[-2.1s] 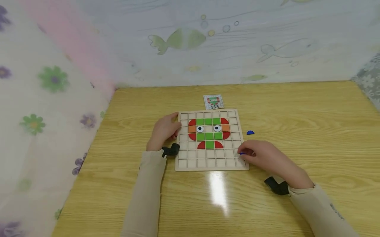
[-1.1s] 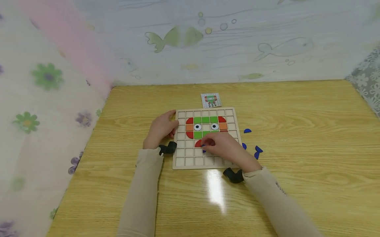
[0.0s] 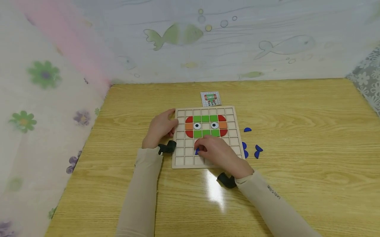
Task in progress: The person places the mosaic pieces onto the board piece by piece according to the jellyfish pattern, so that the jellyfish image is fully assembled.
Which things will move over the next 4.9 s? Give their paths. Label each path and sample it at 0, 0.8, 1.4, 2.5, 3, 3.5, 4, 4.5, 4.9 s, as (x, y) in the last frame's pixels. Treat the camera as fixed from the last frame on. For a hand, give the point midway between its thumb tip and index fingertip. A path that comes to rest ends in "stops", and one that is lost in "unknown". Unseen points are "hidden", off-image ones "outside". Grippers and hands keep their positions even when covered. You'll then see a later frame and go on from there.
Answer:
blue semicircle mosaic piece: (248, 130) (248, 130) (248, 130) (245, 131) (243, 126) (222, 134) (203, 152) (199, 162) (199, 162)
right hand: (195, 151) (195, 152) (208, 140) (244, 131) (239, 127) (218, 136) (200, 150) (195, 159) (195, 159)

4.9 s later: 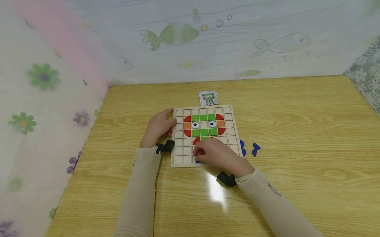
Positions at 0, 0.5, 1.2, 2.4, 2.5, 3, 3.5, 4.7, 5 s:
blue semicircle mosaic piece: (242, 144) (242, 144) (242, 144) (242, 144) (242, 144) (243, 139) (244, 137) (209, 148) (206, 150)
right hand: (193, 158) (194, 158) (193, 160) (237, 138) (239, 139) (239, 139) (240, 138) (206, 145) (203, 147)

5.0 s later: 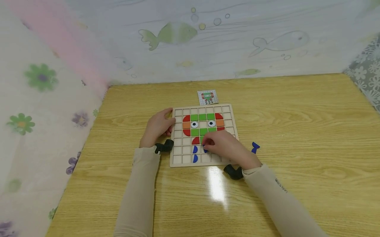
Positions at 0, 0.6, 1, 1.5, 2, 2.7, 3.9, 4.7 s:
blue semicircle mosaic piece: (256, 145) (256, 145) (256, 145) (256, 145) (256, 145) (255, 145) (254, 139) (239, 132)
right hand: (202, 147) (202, 148) (201, 149) (202, 147) (220, 137) (249, 140) (250, 140) (235, 135)

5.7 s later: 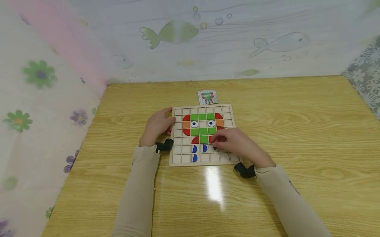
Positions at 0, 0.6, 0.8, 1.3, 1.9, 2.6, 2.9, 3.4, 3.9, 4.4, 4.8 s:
blue semicircle mosaic piece: (215, 147) (207, 158) stops
blue semicircle mosaic piece: (251, 152) (251, 152) (251, 152) (251, 152) (251, 152) (251, 152) (252, 153) (250, 145) (249, 140) (240, 132) (231, 133)
right hand: (210, 144) (203, 154) (202, 155) (202, 154) (219, 142) (242, 141) (244, 148) (247, 146) (247, 140) (236, 134) (228, 134)

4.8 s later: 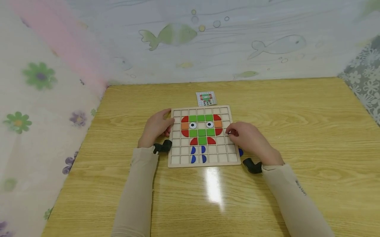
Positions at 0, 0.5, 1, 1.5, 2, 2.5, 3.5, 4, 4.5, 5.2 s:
blue semicircle mosaic piece: (229, 134) (215, 147) (212, 149) stops
blue semicircle mosaic piece: (241, 152) (241, 152) (241, 152) (241, 152) (241, 152) (241, 152) (241, 146) (242, 145) (226, 145) (215, 159)
right hand: (226, 135) (211, 144) (208, 146) (208, 149) (217, 143) (231, 147) (241, 147) (240, 145) (222, 146) (211, 156)

